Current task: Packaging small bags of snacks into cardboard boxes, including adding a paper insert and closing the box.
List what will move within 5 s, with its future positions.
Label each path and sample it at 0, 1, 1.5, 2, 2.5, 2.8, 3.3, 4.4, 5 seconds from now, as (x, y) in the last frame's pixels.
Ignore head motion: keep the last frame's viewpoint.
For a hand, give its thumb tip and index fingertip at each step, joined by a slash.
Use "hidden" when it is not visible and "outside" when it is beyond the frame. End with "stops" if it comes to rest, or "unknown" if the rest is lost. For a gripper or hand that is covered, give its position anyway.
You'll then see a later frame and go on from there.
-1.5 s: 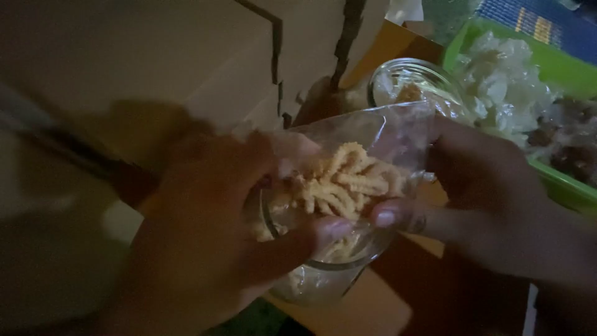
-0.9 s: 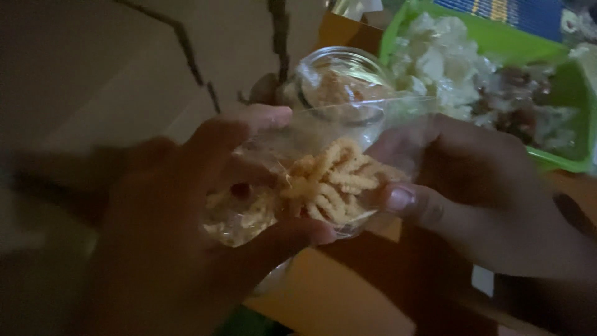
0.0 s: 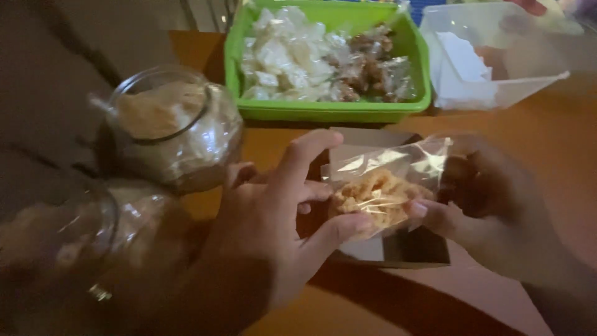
clear bag of curly yellow snacks: (378, 199) (365, 232) (366, 235) (365, 235) (365, 234) (365, 234) (360, 233) stops
left hand: (370, 220)/(344, 139) (364, 252)/(351, 210) (341, 220)/(339, 228) (344, 223)/(345, 230) (360, 239)/(356, 219) (370, 236)/(358, 213) (358, 201)/(358, 191) (332, 203)/(339, 192) (334, 205)/(339, 195)
right hand: (415, 207)/(421, 161) (396, 251)/(388, 213) (372, 242)/(376, 224) (378, 249)/(374, 224) (360, 280)/(371, 229) (374, 243)/(362, 198) (466, 211)/(476, 188) (460, 213)/(453, 207) (459, 215)/(452, 211)

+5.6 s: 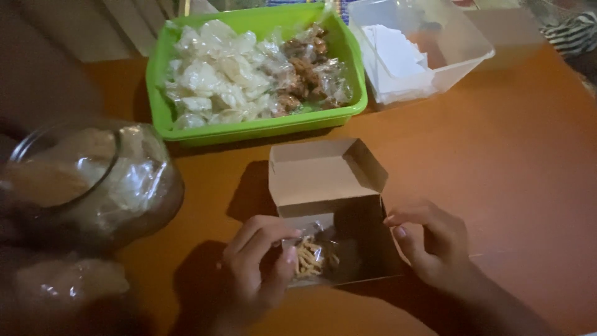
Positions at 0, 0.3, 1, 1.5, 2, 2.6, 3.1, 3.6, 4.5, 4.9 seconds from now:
clear bag of orange crispy snack: (45, 180) (45, 180) (45, 180) (45, 180) (45, 180) (31, 174) (42, 188) (51, 170) (160, 205) (265, 219)
left hand: (288, 246)/(300, 236) (270, 296)/(282, 274) outside/(78, 325) outside (55, 198)/(42, 161) (10, 169)/(18, 158) outside/(11, 199) (39, 189)/(39, 174) (124, 229)/(116, 194) (229, 250)/(228, 211)
right hand: (397, 226)/(389, 223) (382, 259)/(371, 257) (249, 241)/(249, 239) (113, 208)/(110, 191) (94, 188)/(67, 155) (98, 192)/(53, 158) (103, 206)/(57, 166) (58, 170)/(62, 159) (200, 205)/(187, 164) (300, 221)/(290, 189)

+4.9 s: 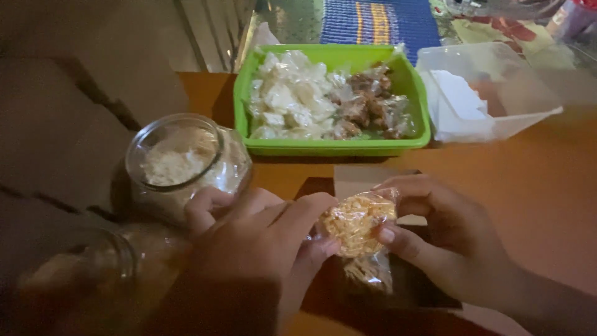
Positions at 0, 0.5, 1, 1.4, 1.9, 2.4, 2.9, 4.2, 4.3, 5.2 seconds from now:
clear bag of orange crispy snack: (358, 223) (418, 263) (395, 245) (379, 247) (366, 239) (360, 237) (354, 238) (359, 245) stops
left hand: (329, 244)/(329, 210) (398, 281)/(401, 247) (380, 249)/(366, 229) (366, 254)/(358, 250) (383, 277)/(355, 239) (396, 293)/(347, 243) (357, 275)/(343, 248) (356, 251)/(359, 245) (347, 246)/(354, 243) (350, 258)/(356, 263)
right hand: (384, 232)/(378, 202) (432, 271)/(434, 246) (412, 265)/(434, 243) (400, 277)/(398, 255) (378, 290)/(368, 253) (367, 298)/(358, 252) (359, 291)/(348, 250) (469, 254)/(459, 244) (478, 249)/(466, 244) (458, 259)/(445, 262)

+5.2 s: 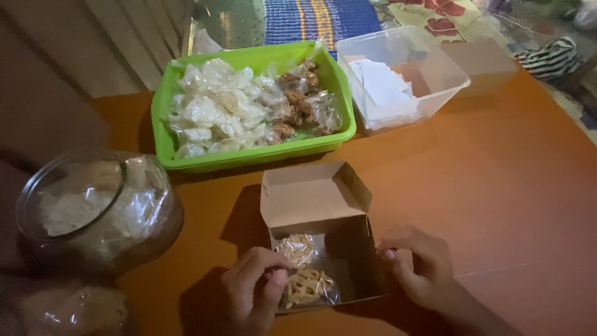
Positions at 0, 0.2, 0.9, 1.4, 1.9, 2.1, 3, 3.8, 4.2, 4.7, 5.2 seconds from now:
clear bag of white chips: hidden hidden hidden hidden hidden hidden (228, 138) (236, 133) (234, 124) (220, 129) (229, 159)
left hand: (279, 270)/(292, 271) (280, 270)/(292, 272) (278, 306)/(287, 308) outside/(244, 332) (205, 270)/(179, 285) (203, 211)/(175, 224) (195, 121)/(179, 126) (212, 136)/(223, 130) (217, 121)/(214, 117) (199, 123)/(211, 120) (206, 157)/(225, 147)
right hand: (389, 246)/(378, 251) (390, 250)/(380, 253) (382, 286)/(374, 288) (355, 300)/(349, 300) (302, 252)/(301, 250) (288, 212)/(292, 213) (245, 142)/(246, 139) (236, 143)/(236, 124) (227, 141)/(225, 117) (233, 166)/(237, 112) (250, 182)/(251, 136)

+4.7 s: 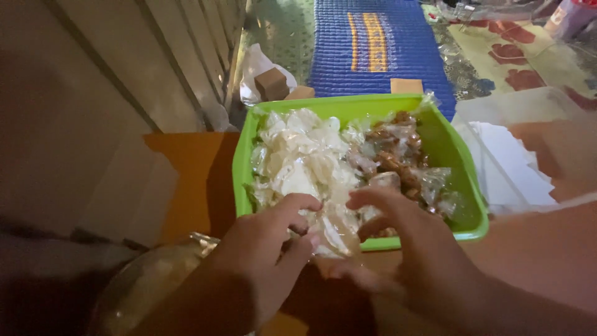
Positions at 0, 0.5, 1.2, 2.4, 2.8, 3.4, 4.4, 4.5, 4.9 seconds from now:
clear bag of white chips: (334, 231) (367, 304) outside outside outside outside outside stops
left hand: (317, 233)/(322, 217) (349, 317)/(357, 280) outside outside outside outside outside outside outside
right hand: (340, 276)/(350, 204) outside/(391, 264) outside outside outside outside outside outside outside

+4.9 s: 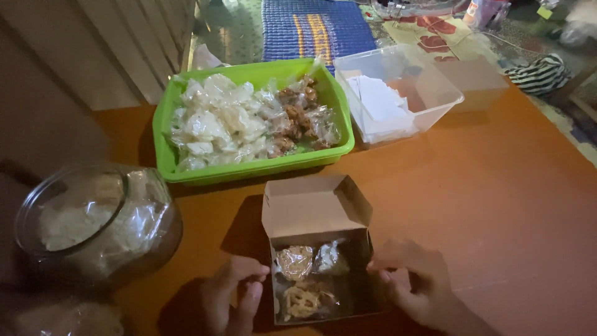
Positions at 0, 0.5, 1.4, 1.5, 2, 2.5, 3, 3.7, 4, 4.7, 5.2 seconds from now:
clear bag of brown snacks: (322, 133) (322, 133) (322, 133) (322, 133) (322, 133) (322, 133) (322, 133) (310, 138) (308, 137) (314, 133) (316, 130)
left hand: (255, 283)/(266, 275) (270, 294)/(282, 285) (315, 318)/(321, 316) (325, 310)/(328, 306) (325, 216)/(316, 220) (316, 142)/(315, 150) (302, 118)/(297, 128) (289, 140)/(294, 127) (287, 141)/(292, 135) (292, 139)/(302, 130) (288, 147)/(301, 130)
right hand: (381, 270)/(369, 269) (373, 282)/(363, 281) (370, 303)/(361, 296) (369, 298)/(362, 294) (374, 242)/(368, 240) (361, 163)/(358, 157) (335, 136)/(331, 130) (308, 133)/(315, 122) (316, 128)/(318, 127) (318, 142)/(308, 128) (315, 142)/(309, 108)

